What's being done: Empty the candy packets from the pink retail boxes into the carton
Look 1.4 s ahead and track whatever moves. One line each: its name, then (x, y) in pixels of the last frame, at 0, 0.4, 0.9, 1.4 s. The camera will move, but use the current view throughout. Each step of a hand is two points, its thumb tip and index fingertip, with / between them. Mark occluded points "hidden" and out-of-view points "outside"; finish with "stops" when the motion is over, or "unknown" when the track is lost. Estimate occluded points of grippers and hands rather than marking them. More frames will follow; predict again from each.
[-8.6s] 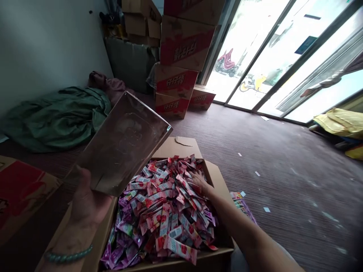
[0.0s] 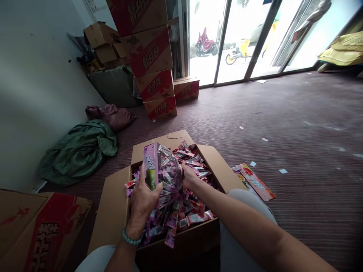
pink-purple candy box with clear front: (162, 172) (139, 171) (118, 183) (121, 199)
left hand: (161, 182)/(146, 165) (129, 176)/(123, 165) (102, 188)/(107, 176) (102, 203)/(109, 181)
right hand: (177, 158)/(174, 165) (161, 190)/(160, 176) (146, 190)/(142, 185) unknown

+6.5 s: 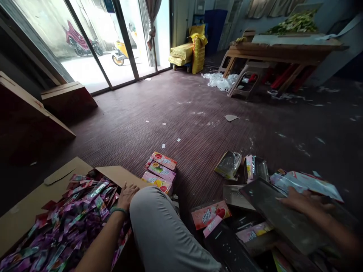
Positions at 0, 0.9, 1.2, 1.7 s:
pink-purple candy box with clear front: (281, 217) (230, 187) (230, 187) hidden
pink and yellow grapefruit candy box: (157, 182) (156, 180) (155, 175) (103, 151)
left hand: (137, 192)/(141, 191) (143, 192)/(140, 195) (142, 191)/(142, 195) (105, 184)/(118, 175)
right hand: (273, 188)/(279, 187) (161, 192)/(161, 181) (159, 187)/(160, 176) (124, 150)/(122, 147)

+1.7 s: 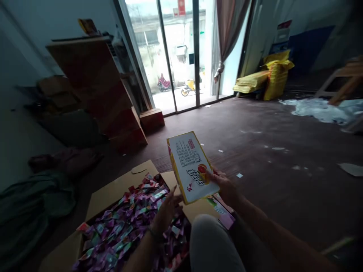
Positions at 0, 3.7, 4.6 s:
pink and yellow grapefruit candy box: (190, 166) (84, 237) (102, 211)
left hand: (176, 193)/(184, 190) (79, 241)/(94, 225) (71, 239)/(71, 222)
right hand: (205, 171)/(199, 166) (95, 271)/(106, 225) (129, 188)/(131, 185)

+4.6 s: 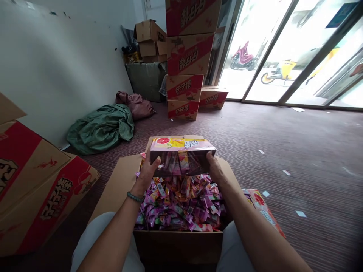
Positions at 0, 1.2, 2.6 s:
pink and yellow grapefruit candy box: (183, 155) (179, 149) (156, 138)
left hand: (162, 160)/(157, 148) (163, 161)/(168, 157) (143, 153)/(142, 147)
right hand: (207, 151)/(201, 149) (187, 161)/(183, 161) (186, 167)/(189, 158)

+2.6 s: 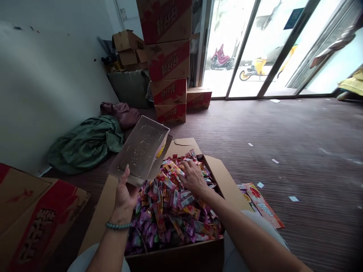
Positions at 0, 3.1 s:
left hand: (129, 168)/(128, 161) (229, 216)/(232, 214)

